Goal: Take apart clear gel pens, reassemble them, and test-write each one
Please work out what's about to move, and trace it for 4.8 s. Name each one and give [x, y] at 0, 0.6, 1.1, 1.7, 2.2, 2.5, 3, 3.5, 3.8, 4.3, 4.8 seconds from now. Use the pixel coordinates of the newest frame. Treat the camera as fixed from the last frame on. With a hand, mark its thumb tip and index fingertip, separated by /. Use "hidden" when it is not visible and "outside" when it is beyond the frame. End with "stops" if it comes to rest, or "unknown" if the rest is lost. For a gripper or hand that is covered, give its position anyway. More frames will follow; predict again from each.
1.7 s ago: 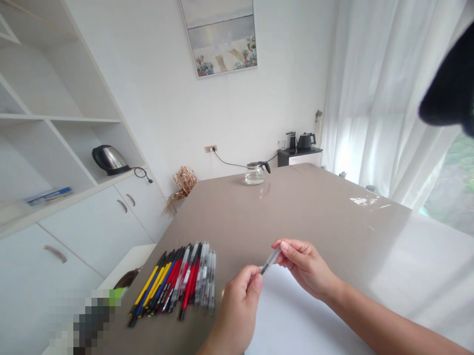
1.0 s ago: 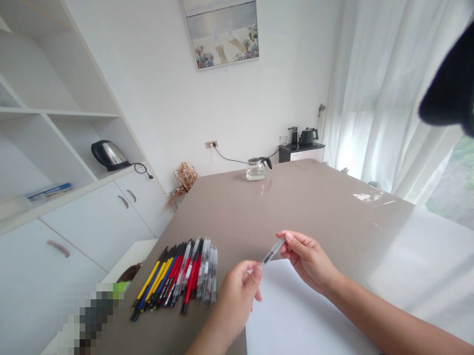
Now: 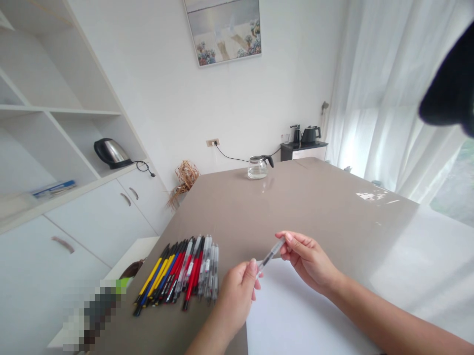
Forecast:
frosted pen grip section: [278, 246] [276, 250] [278, 247] [283, 238] [262, 239] [239, 243] [238, 242] [234, 240] stops
black ink refill: [269, 257] [268, 262] [269, 261] [265, 263] [214, 238] [197, 237] [197, 238] [219, 241] [233, 244] [220, 242] [220, 243]
small metal spring: hidden hidden hidden [271, 254] [216, 226] [199, 226] [199, 226] [223, 230] [237, 234] hidden hidden
left hand: [256, 263]/[262, 277] [264, 269]/[268, 273] [265, 272]/[268, 271] [265, 269]/[268, 280] [219, 246]/[228, 248] [202, 244]/[213, 242] [203, 243]/[212, 242] [222, 248]/[230, 253] [234, 253]/[241, 259] [224, 248]/[232, 253] [225, 249]/[232, 253]
right hand: [289, 236]/[278, 237] [288, 239]/[275, 239] [290, 237]/[277, 237] [298, 228]/[285, 227] [259, 226]/[259, 232] [234, 235]/[237, 238] [234, 234]/[238, 234] [238, 226]/[239, 230] [241, 234]/[240, 236] [253, 236]/[258, 239] [252, 237]/[257, 240]

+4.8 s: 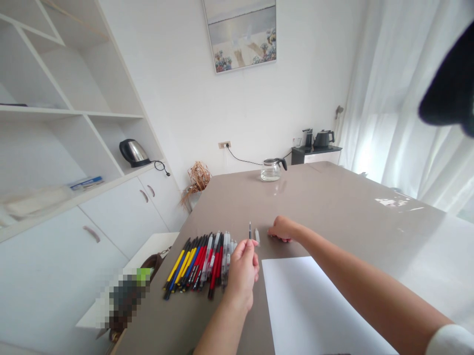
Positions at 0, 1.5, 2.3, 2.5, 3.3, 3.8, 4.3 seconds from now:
clear pen barrel: hidden hidden hidden hidden [262, 270] [272, 268] [276, 246]
black ink refill: [250, 235] [287, 233] [286, 235] [286, 236] [286, 235] [288, 230] [288, 230]
left hand: [254, 241]/[259, 246] [258, 244]/[265, 249] [253, 242]/[260, 247] [253, 242]/[260, 247] [257, 243]/[265, 247] [273, 251]/[276, 251] [268, 246]/[272, 243]
right hand: [271, 235]/[277, 238] [287, 223]/[291, 226] [282, 228]/[288, 229] [282, 228]/[288, 229] [282, 227]/[287, 230] [276, 247]/[278, 259] [287, 237]/[289, 243]

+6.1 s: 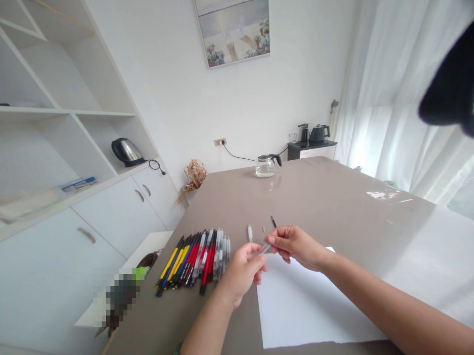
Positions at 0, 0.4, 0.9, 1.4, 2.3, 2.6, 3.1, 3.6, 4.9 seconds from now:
clear pen barrel: [260, 253] [263, 269] [264, 252] [261, 250] [262, 249] [262, 248] hidden hidden [285, 223]
small black pen plunger: hidden hidden [266, 251] [290, 226] stops
small translucent pen clicker piece: hidden hidden hidden [261, 247] [261, 247] [262, 244] [275, 235] hidden hidden
left hand: [264, 254]/[266, 254] [267, 257]/[272, 247] [265, 252]/[268, 258] [261, 250]/[264, 257] [262, 249]/[264, 257] [260, 248]/[264, 256] [260, 246]/[267, 252] [258, 246]/[267, 252] [270, 252]/[266, 241]
right hand: [273, 238]/[269, 245] [271, 241]/[272, 250] [268, 247]/[264, 252] [287, 224]/[288, 224] [282, 220]/[285, 222] [269, 242]/[269, 247] [277, 232]/[278, 238] [300, 226]/[306, 227] [297, 236]/[299, 245]

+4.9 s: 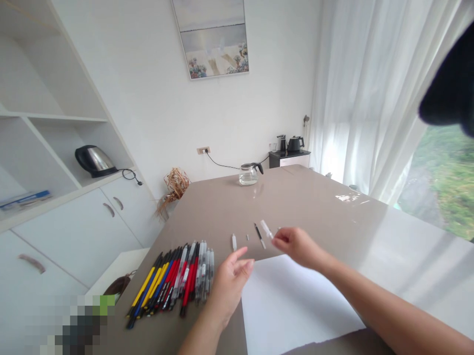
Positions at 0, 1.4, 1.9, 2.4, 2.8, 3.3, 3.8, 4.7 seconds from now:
clear pen barrel: [267, 231] [298, 224] [297, 225] [297, 225] [297, 225] [299, 224] [269, 238] [251, 270]
left hand: [253, 261]/[249, 250] [267, 306]/[266, 275] [266, 306]/[266, 275] [267, 303]/[268, 275] [267, 302]/[268, 275] [267, 301]/[268, 276] [261, 270]/[259, 253] [245, 255]/[253, 264]
right hand: [278, 243]/[280, 251] [305, 217]/[313, 228] [337, 219]/[344, 227] [335, 221]/[342, 228] [307, 224]/[312, 230] [310, 231]/[313, 235] [283, 246]/[286, 249] [282, 229]/[280, 233]

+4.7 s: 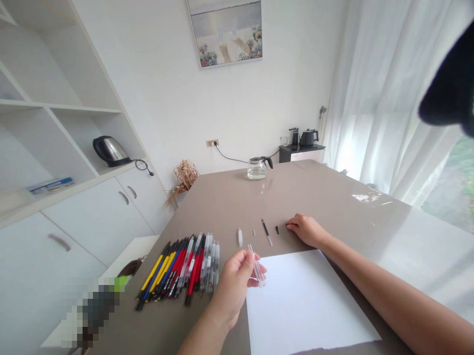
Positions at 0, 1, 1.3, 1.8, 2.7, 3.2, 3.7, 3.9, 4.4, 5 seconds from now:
small black pen plunger: [277, 229] [277, 229] [277, 229] [277, 229] [276, 223] [260, 249] [261, 251] [262, 253] [261, 255] [257, 278]
small translucent pen clicker piece: [287, 226] [263, 253] [263, 251] [262, 286] [258, 283] [256, 285] [254, 291] [255, 292] [255, 291] [257, 287]
left hand: [252, 253]/[260, 262] [262, 261]/[268, 264] [260, 260]/[267, 263] [256, 257]/[262, 262] [254, 256]/[261, 257] [258, 260]/[264, 260] [257, 260]/[268, 266] [258, 259]/[267, 274] [259, 259]/[268, 266] [256, 258]/[263, 259]
right hand: [291, 226]/[289, 230] [268, 250]/[266, 250] [269, 244]/[266, 249] [289, 217]/[288, 220] [279, 222]/[278, 219] [266, 244]/[266, 241] [268, 248]/[265, 247] [267, 247]/[264, 248] [266, 248]/[264, 254] [269, 230]/[266, 244]

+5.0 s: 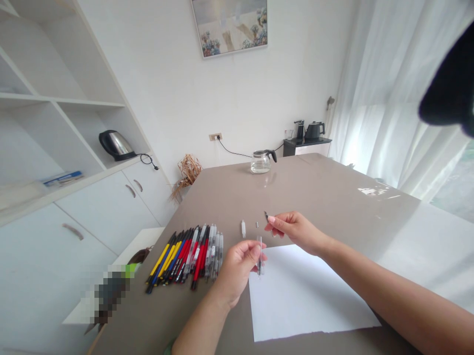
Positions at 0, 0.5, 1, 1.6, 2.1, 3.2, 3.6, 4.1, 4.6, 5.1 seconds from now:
clear pen barrel: [260, 256] [259, 257] [247, 244] [247, 243] [249, 250] [250, 251] [250, 254] [251, 256] [244, 248] [240, 248]
black ink refill: [267, 217] [267, 217] [267, 217] [268, 221] [270, 218] [240, 225] [239, 235] [243, 235] [231, 226] [218, 226]
small black pen plunger: [260, 264] [260, 262] [250, 251] [251, 255] [252, 259] [249, 261] [250, 263] [251, 265] [245, 256] [242, 257]
small translucent pen clicker piece: [259, 273] [264, 270] [253, 260] [253, 261] [255, 267] hidden hidden hidden hidden hidden
left hand: [259, 246]/[266, 247] [255, 244]/[259, 245] [243, 236]/[247, 233] [249, 239]/[249, 233] [247, 240]/[251, 237] [253, 244]/[258, 239] [252, 243]/[258, 247] [253, 244]/[260, 244] [244, 238]/[248, 233] [241, 237]/[245, 232]
right hand: [272, 219]/[269, 233] [281, 212]/[281, 220] [272, 207]/[277, 215] [274, 226]/[273, 224] [282, 223]/[277, 224] [253, 226]/[255, 231] [253, 221]/[253, 230] [253, 219]/[255, 230] [264, 212]/[266, 219] [255, 226]/[258, 222]

